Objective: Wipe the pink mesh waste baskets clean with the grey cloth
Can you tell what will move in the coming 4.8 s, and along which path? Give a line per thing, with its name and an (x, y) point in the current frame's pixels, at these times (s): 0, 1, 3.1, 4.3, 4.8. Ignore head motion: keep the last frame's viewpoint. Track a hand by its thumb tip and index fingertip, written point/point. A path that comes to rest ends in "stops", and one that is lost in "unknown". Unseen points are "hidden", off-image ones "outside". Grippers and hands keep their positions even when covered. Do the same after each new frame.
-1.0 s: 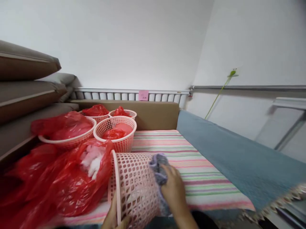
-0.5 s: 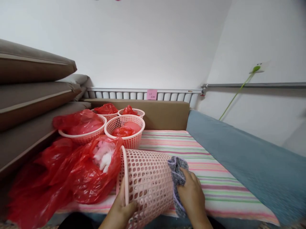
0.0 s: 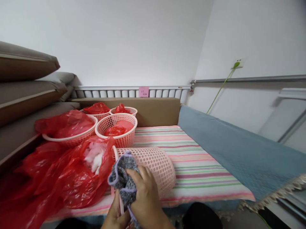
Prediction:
pink mesh waste basket: (143, 179) (150, 176) hidden hidden (143, 179)
grey cloth: (124, 178) (131, 185) (157, 169) (171, 169) (172, 173)
right hand: (137, 187)/(129, 168) (142, 192)/(135, 173) (165, 176)/(158, 162) (173, 173)/(167, 159) (175, 174)/(171, 161)

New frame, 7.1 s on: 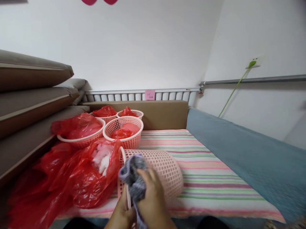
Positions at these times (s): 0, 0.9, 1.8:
pink mesh waste basket: (155, 176) (145, 182) (146, 183)
grey cloth: (134, 179) (179, 179) (176, 171)
left hand: (141, 199)/(139, 180) (143, 194)/(135, 167) (144, 212)/(144, 187)
right hand: (145, 188)/(139, 169) (183, 180)/(179, 166) (185, 175)/(180, 162)

